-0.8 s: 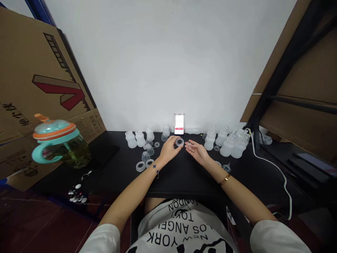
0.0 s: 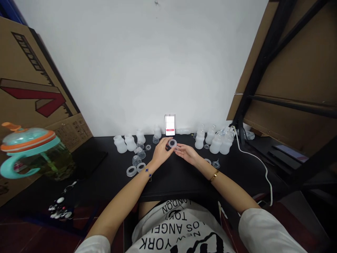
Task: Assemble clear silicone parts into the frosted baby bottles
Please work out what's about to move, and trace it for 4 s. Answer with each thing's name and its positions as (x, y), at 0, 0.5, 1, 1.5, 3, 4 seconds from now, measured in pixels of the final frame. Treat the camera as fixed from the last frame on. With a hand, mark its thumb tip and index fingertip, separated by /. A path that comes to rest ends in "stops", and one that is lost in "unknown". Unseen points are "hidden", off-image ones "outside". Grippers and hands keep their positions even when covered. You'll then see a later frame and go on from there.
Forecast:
left hand: (174, 146)/(174, 138) (175, 147)/(175, 139) (176, 149)/(177, 142) (177, 149)/(177, 143) (178, 149)/(178, 142) (177, 145)/(177, 146)
right hand: (177, 148)/(177, 144) (181, 143)/(177, 143) (180, 143)/(176, 143) (178, 145)/(176, 144) (178, 142)/(178, 141) (180, 141)/(178, 143)

